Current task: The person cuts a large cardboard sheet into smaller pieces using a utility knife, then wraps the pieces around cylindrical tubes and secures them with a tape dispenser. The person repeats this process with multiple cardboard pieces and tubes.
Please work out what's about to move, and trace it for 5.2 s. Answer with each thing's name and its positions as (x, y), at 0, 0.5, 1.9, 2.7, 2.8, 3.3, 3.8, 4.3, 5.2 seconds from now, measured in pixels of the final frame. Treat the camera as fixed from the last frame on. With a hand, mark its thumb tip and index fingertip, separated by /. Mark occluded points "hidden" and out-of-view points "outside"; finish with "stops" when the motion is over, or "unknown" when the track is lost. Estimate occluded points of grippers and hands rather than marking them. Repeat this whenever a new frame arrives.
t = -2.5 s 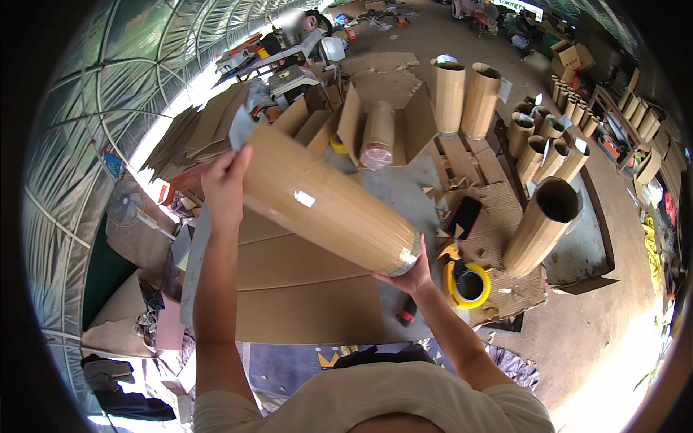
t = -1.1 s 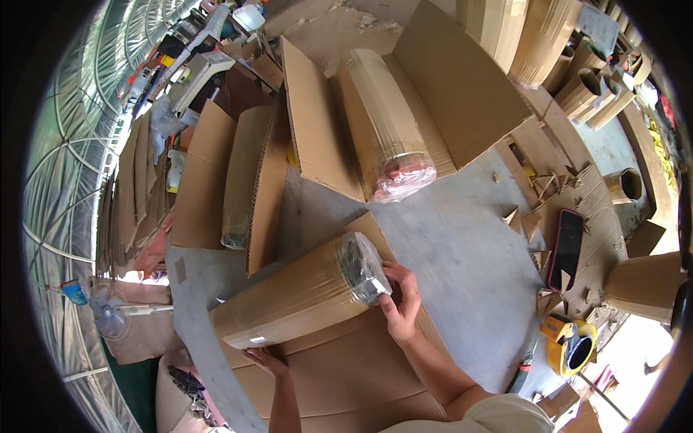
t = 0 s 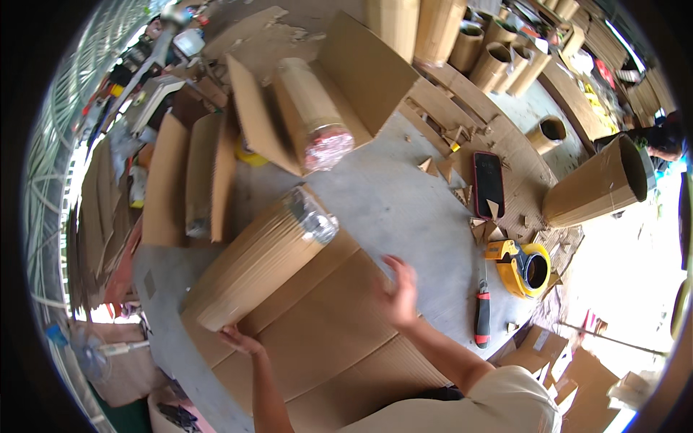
taped brown cardboard tube: (260, 260) (247, 270) stops
large creased cardboard sheet: (325, 341) (325, 341) (325, 341) (312, 341) (311, 343) (315, 341) (311, 343) (308, 351) (302, 357)
red and black utility knife: (482, 309) (480, 316) (319, 366) (219, 317) (215, 309) (206, 299) (208, 308) (214, 314) (223, 327)
left hand: (224, 327)/(221, 322) (231, 325)/(224, 319) (214, 280)/(206, 270) (214, 279)/(215, 277) (214, 278)/(215, 277) (211, 278)/(217, 279) (208, 277)/(214, 278) (206, 278)/(212, 280) (203, 286)/(200, 293)
right hand: (381, 279)/(388, 259) (475, 338)/(481, 320) (318, 377)/(318, 370) (227, 337)/(216, 311) (225, 326)/(211, 303) (215, 312)/(202, 290) (217, 324)/(206, 300) (226, 332)/(213, 312) (234, 343)/(223, 320)

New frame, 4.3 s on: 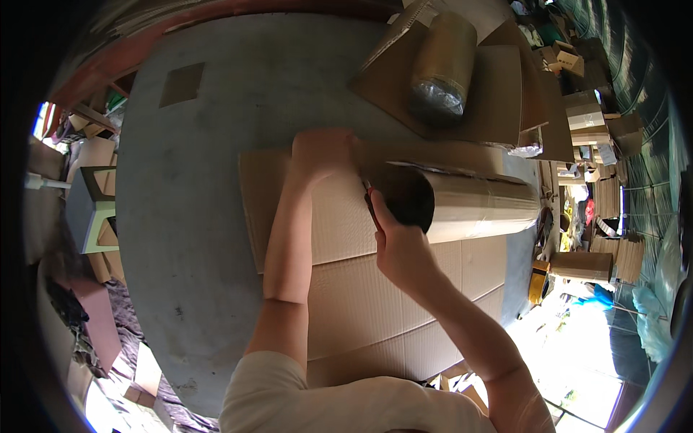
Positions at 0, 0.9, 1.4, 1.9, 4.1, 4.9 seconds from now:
large creased cardboard sheet: (384, 287) (386, 293) (381, 287) (382, 295) (399, 291) (388, 277)
red and black utility knife: (370, 200) (375, 226) (393, 239) (390, 253) (391, 330) (388, 357)
left hand: (354, 141)/(344, 148) (348, 148)/(309, 151) (362, 143)/(313, 144) (362, 139)/(314, 139) (273, 241)/(244, 229) (292, 324)/(275, 304)
right hand: (387, 236)/(381, 198) (385, 255)/(382, 216) (402, 266)/(400, 225) (404, 283)/(397, 248) (405, 342)/(395, 319) (404, 375)/(396, 354)

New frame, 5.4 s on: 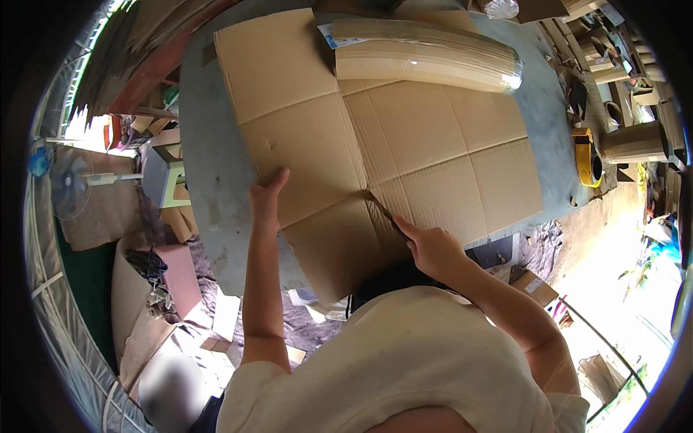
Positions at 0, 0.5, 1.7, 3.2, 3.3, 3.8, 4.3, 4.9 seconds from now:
taped brown cardboard tube: (428, 55) (428, 55) (428, 55) (428, 55) (428, 55) (428, 55) (427, 68) (459, 131)
large creased cardboard sheet: (401, 141) (408, 138) (408, 154) (444, 139) (441, 137) (435, 143) (460, 150) (464, 172)
narrow cardboard strip: (301, 154) (301, 154) (314, 195) (261, 186) stops
red and black utility knife: (391, 219) (390, 225) (419, 299) (566, 168) (559, 155) (562, 147) stops
white printed paper label: (329, 36) (329, 36) (329, 36) hidden hidden hidden hidden (349, 172)
left hand: (286, 171)/(283, 169) (278, 170)/(279, 166) (272, 166)/(265, 158) (445, 250)/(450, 214) (438, 255)/(442, 219) (440, 228)/(445, 210) (445, 254)/(458, 212) (452, 256)/(460, 228)
right hand: (414, 242)/(401, 215) (406, 239)/(394, 216) (425, 305)/(414, 284) (559, 158)/(553, 172) (554, 145)/(548, 159) (527, 123)/(537, 105) (473, 108)/(470, 57) (511, 137)/(489, 84)

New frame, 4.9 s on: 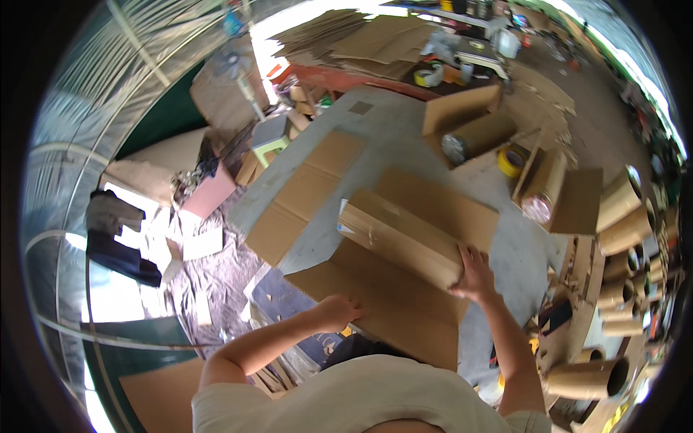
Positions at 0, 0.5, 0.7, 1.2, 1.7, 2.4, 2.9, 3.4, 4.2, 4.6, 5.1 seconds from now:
taped brown cardboard tube: (403, 239) (385, 264) (402, 261) (420, 269) (407, 261) (405, 255) (500, 329) (500, 329) (410, 277) (390, 284) (399, 288)
large creased cardboard sheet: (401, 281) (405, 223) (405, 223) (405, 223) (405, 223) (405, 223) (405, 223) (405, 223) (386, 297) (403, 266) (403, 266)
narrow cardboard strip: (305, 193) (307, 192) (327, 199) (322, 119) (391, 48) (391, 48) hidden hidden hidden hidden hidden
white printed paper label: (342, 216) (335, 258) (362, 253) (382, 253) (364, 244) (336, 223) (386, 264) (510, 271) stops
left hand: (347, 319)/(368, 311) (292, 241)/(273, 215) (285, 250)/(271, 233) (254, 153)/(258, 158) (331, 162)/(343, 148) (337, 228)/(337, 229) (369, 240)/(371, 237) (375, 324)/(400, 295) (356, 333)/(360, 326) (326, 249)/(306, 236) (341, 248)/(330, 239)
right hand: (454, 290)/(463, 244) (447, 310)/(456, 276) (450, 316)/(468, 280) (449, 323)/(474, 290) (439, 321)/(465, 291) (445, 304)/(458, 271) (416, 298)/(433, 274) (510, 310)/(528, 310) (434, 307)/(446, 271) (443, 300)/(449, 285) (461, 311)/(462, 303)

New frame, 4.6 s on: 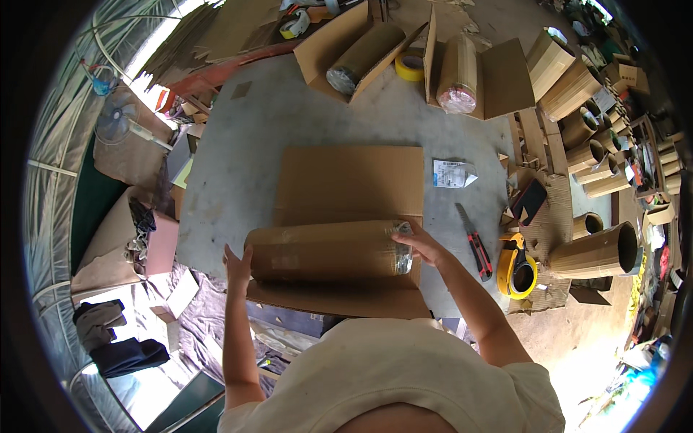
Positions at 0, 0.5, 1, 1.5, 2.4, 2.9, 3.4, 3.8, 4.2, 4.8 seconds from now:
taped brown cardboard tube: (327, 251) (344, 247) (346, 245) (341, 247) (341, 247) (346, 243) (349, 246) (359, 244) (359, 260) (388, 255)
large creased cardboard sheet: (344, 222) (344, 222) (344, 222) (343, 217) (343, 224) (340, 217) (336, 219) (338, 220) (331, 240) (329, 244)
left hand: (258, 246)/(239, 243) (272, 237)/(261, 233) (297, 283)/(283, 239) (328, 305)/(341, 262) (347, 271)/(344, 217) (341, 266)/(344, 217) (340, 268)/(342, 216) (344, 262)/(343, 222) (353, 271)/(344, 245) (370, 267)/(366, 247)
right hand: (393, 238)/(397, 217) (420, 240)/(420, 229) (422, 249)/(425, 241) (398, 167)/(407, 139) (427, 242)/(426, 224) (393, 267)/(416, 229) (399, 267)/(420, 229) (412, 262)/(427, 228) (404, 272)/(401, 246) (392, 255)/(398, 247)

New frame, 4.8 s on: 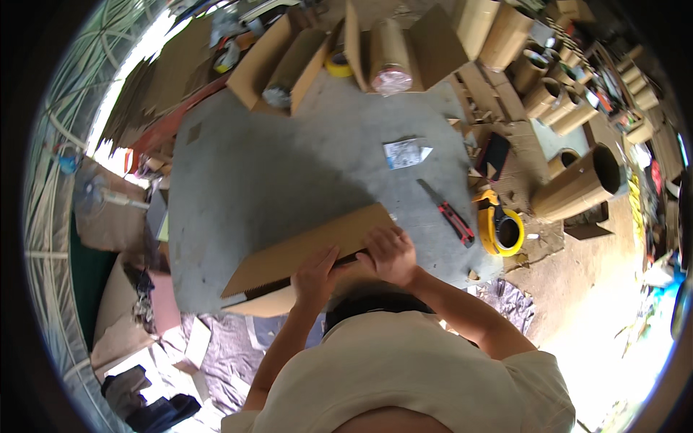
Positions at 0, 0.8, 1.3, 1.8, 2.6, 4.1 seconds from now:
taped brown cardboard tube: (360, 248) (396, 232) hidden hidden hidden hidden
large creased cardboard sheet: (309, 254) (349, 262) (317, 254) (320, 221) (333, 226) (330, 239)
yellow tape dispenser: (499, 226) (504, 226) (403, 255) (385, 243) (381, 267) (375, 249)
left hand: (346, 265)/(337, 247) (352, 259)/(345, 222) (358, 259)/(356, 229) (358, 207)/(380, 219) (367, 202)/(373, 210) (369, 267)/(383, 232)
right hand: (364, 247)/(367, 238) (480, 235)/(500, 228) (433, 275)/(431, 270) (407, 268)/(414, 270) (371, 332)/(390, 281) (385, 300)/(385, 252)

